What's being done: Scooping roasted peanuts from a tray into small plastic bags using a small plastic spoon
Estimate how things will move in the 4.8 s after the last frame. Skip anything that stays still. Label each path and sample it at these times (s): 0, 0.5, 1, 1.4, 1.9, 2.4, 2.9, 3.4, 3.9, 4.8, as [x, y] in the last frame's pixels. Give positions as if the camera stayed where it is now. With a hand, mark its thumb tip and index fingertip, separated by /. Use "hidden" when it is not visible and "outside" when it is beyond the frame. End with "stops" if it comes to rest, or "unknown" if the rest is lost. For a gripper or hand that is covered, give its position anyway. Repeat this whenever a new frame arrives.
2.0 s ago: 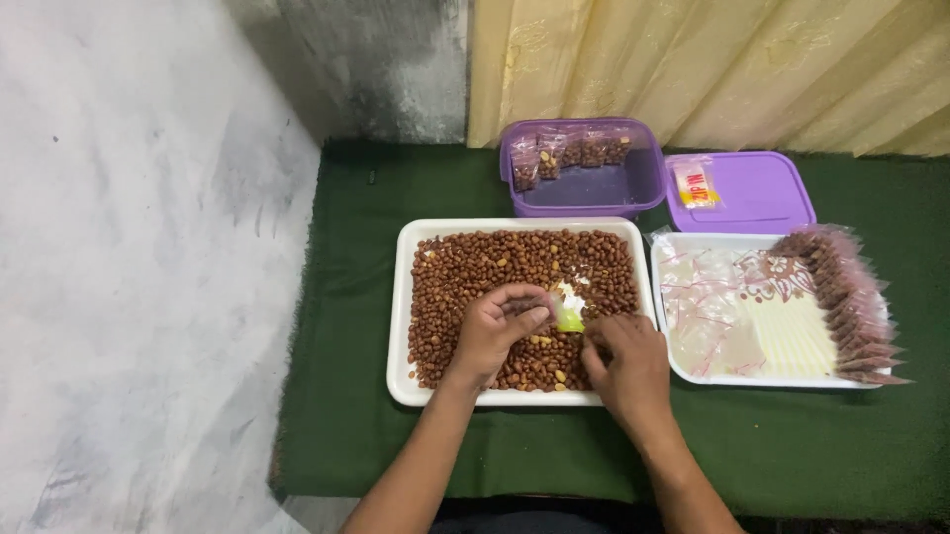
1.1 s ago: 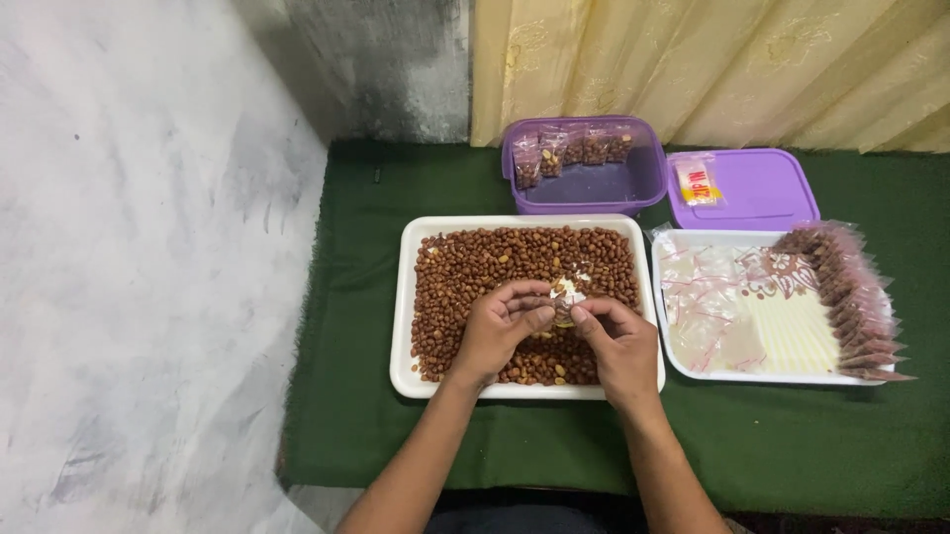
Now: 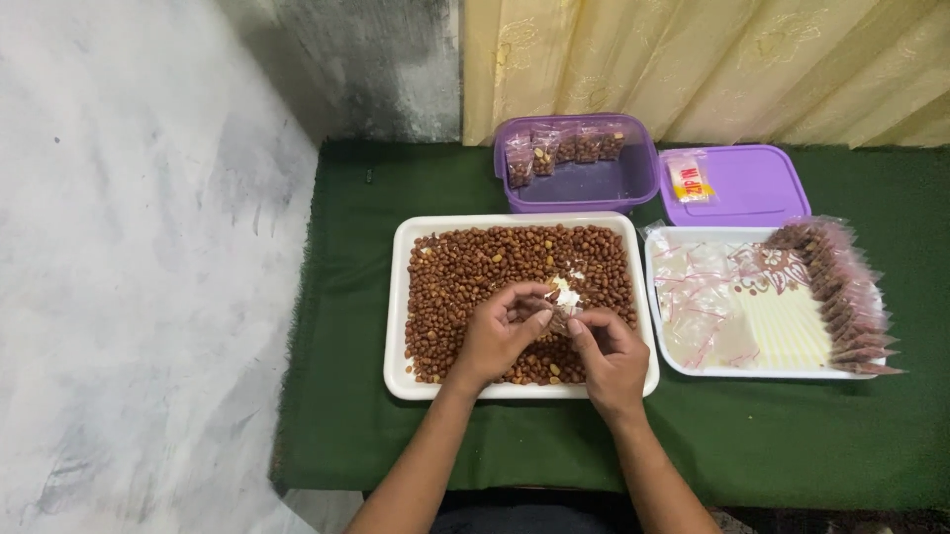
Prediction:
small clear zip bag of peanuts: [560, 316] [559, 314] [653, 299] [808, 235] [801, 244] [802, 242] [788, 246] [785, 245] hidden hidden
small clear zip bag: hidden hidden hidden hidden hidden hidden hidden hidden [742, 275] [558, 311]
left hand: [549, 317]/[546, 290] [557, 320]/[551, 287] [567, 320]/[545, 272] [557, 320]/[547, 276] [555, 319]/[545, 278] [558, 319]/[546, 278] [557, 311]/[549, 277] [555, 312]/[547, 278] [557, 313]/[551, 280] [545, 302]/[536, 268]
right hand: [573, 324]/[572, 322] [574, 326]/[575, 323] [683, 309]/[686, 304] [843, 242]/[837, 231] [828, 241]/[806, 234] [835, 245]/[809, 227] [792, 283]/[774, 267] [785, 279]/[772, 262] [751, 278]/[752, 257] [572, 322]/[559, 309]

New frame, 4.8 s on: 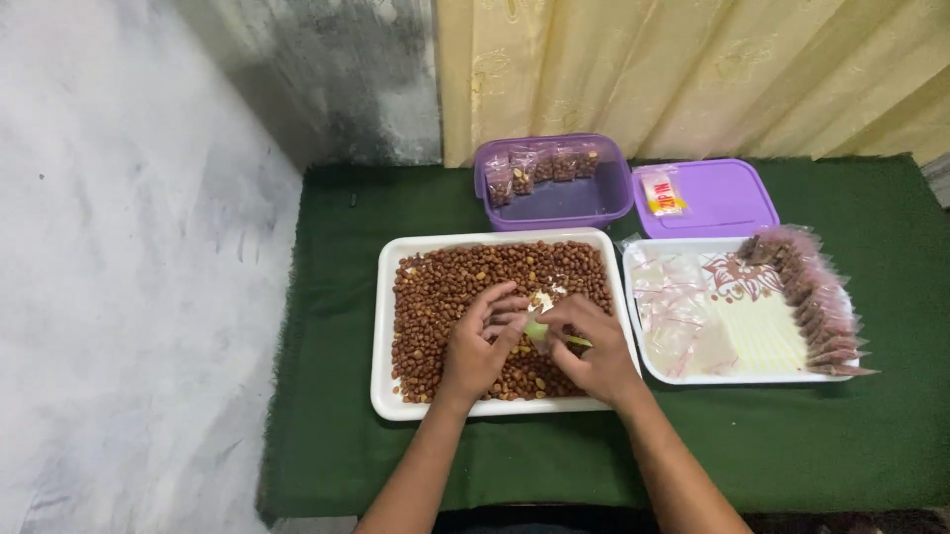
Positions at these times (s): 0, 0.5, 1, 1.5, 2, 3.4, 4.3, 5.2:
left hand: [523, 317]/[515, 283] [521, 322]/[511, 284] [547, 356]/[552, 310] [542, 337]/[536, 299] [543, 346]/[540, 301] [525, 324]/[527, 304] [519, 323]/[517, 284] [541, 340]/[540, 304]
right hand: [550, 335]/[536, 322] [558, 319]/[560, 291] [548, 329]/[558, 289] [544, 331]/[544, 314] [537, 333]/[539, 329] [553, 321]/[558, 319] [554, 323]/[556, 322] [545, 336]/[540, 328]

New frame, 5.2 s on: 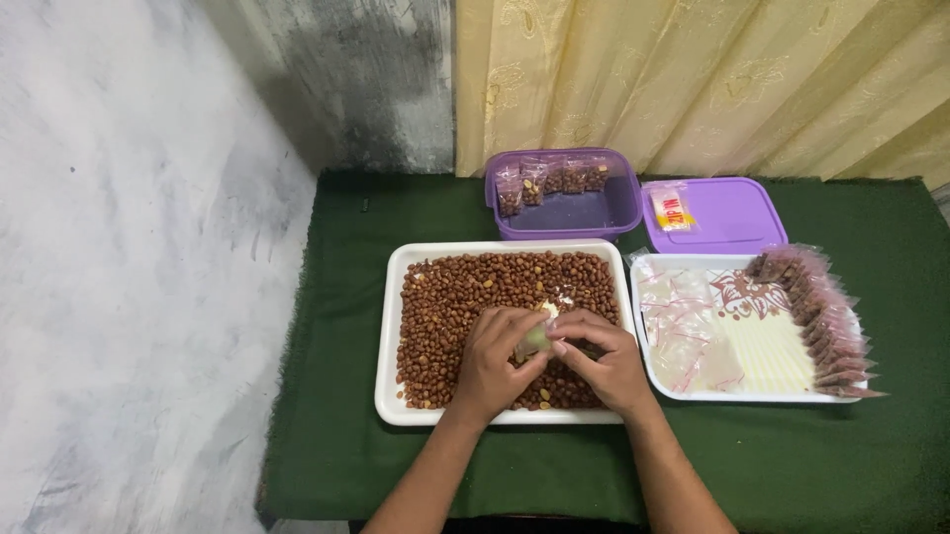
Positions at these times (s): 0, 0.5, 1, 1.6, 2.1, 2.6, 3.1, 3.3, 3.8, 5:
small green plastic spoon: [556, 342] [558, 343] [516, 366] [563, 361] [590, 344] [610, 346] [606, 354] [603, 351] [592, 350] [604, 343]
small clear zip bag: [534, 340] [512, 320] [486, 312] [494, 314] [497, 316] [516, 322] [523, 329] [526, 331] [530, 335] [523, 329]
left hand: [548, 349]/[549, 313] [531, 327]/[517, 294] [505, 314]/[486, 287] [514, 316]/[496, 287] [518, 321]/[502, 291] [534, 329]/[525, 299] [543, 338]/[536, 307] [545, 339]/[539, 308] [546, 345]/[542, 314] [541, 338]/[533, 305]
right hand: [552, 346]/[548, 338] [573, 354]/[571, 342] [531, 383]/[529, 374] [579, 373]/[575, 365] [606, 356]/[596, 344] [621, 359]/[620, 353] [616, 363]/[618, 362] [611, 355]/[613, 355] [608, 354]/[600, 351] [611, 355]/[614, 347]

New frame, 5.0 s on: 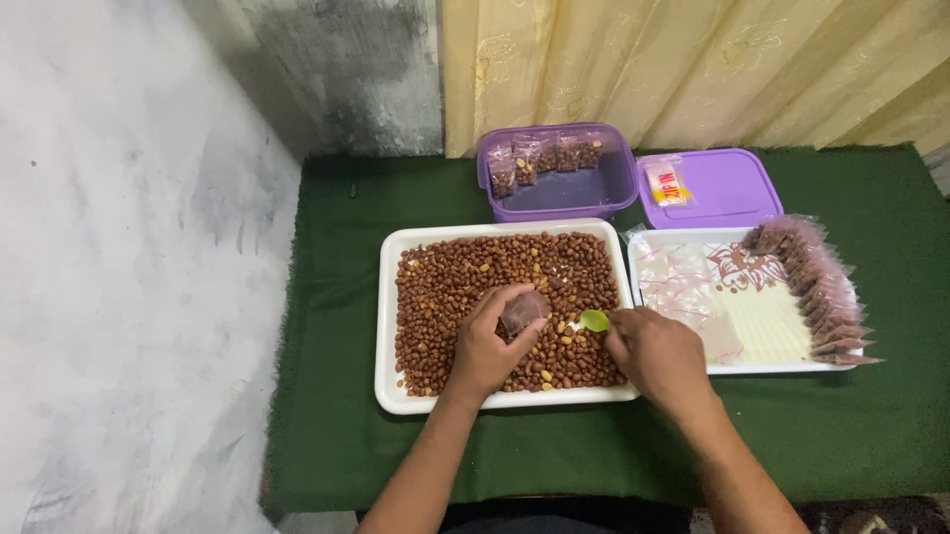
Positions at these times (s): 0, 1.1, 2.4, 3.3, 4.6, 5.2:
small green plastic spoon: [603, 322] [598, 312] [583, 321] [568, 311] [592, 318] [575, 305]
right hand: [611, 334]/[613, 326] [607, 324]/[605, 316] [594, 329]/[593, 326] [580, 323]/[575, 310] [606, 327]/[602, 321] [590, 318]/[583, 308]

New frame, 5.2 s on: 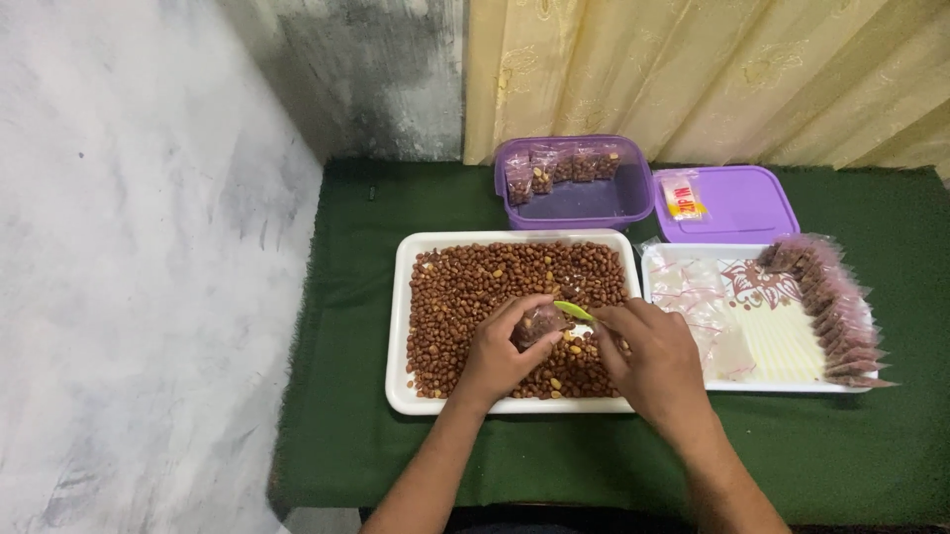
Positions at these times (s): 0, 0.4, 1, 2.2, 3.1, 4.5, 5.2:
small green plastic spoon: [585, 314] [623, 306] [620, 312] [604, 319] [599, 328] [592, 332] [618, 335]
left hand: [561, 336]/[551, 298] [553, 334]/[541, 295] [564, 345]/[558, 304] [541, 326]/[528, 278] [542, 325]/[522, 277] [540, 323]/[527, 287] [531, 315]/[516, 286]
right hand: [599, 329]/[593, 318] [622, 319]/[622, 312] [610, 318]/[617, 315] [594, 328]/[601, 320] [593, 336]/[597, 324] [580, 340]/[586, 330] [634, 347]/[627, 337]

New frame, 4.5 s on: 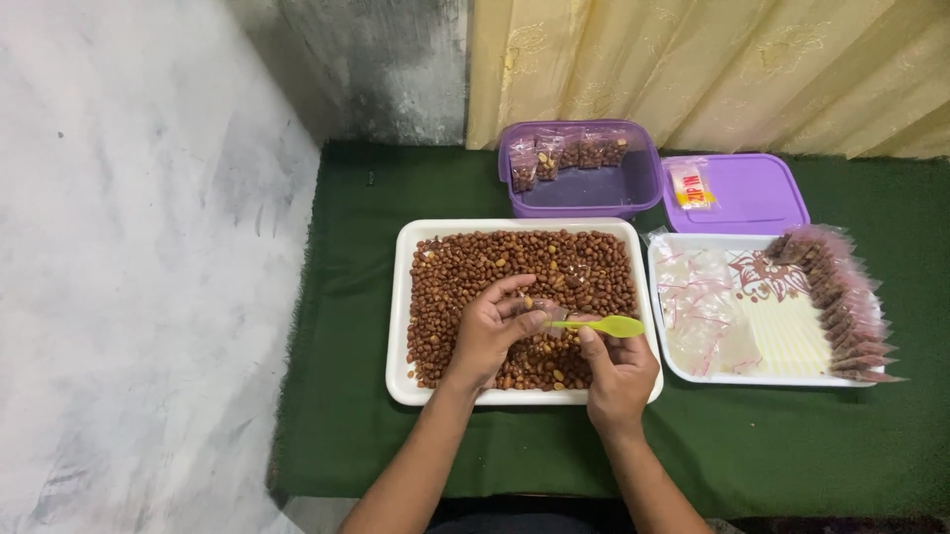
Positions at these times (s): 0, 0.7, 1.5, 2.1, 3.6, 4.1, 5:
small green plastic spoon: [597, 325] [623, 327] [603, 324] [610, 325] [613, 311] [619, 294] [604, 305]
small clear zip bag: [546, 320] [534, 311] [533, 306] [538, 312] [546, 309] stops
left hand: [544, 315]/[531, 277] [534, 306]/[519, 276] [551, 328]/[532, 275] stops
right hand: [585, 332]/[591, 322] [639, 340]/[632, 329] [615, 332]/[607, 326] [624, 335]/[614, 326] [625, 322]/[617, 314] [607, 302]/[612, 297] [590, 317]/[593, 309]

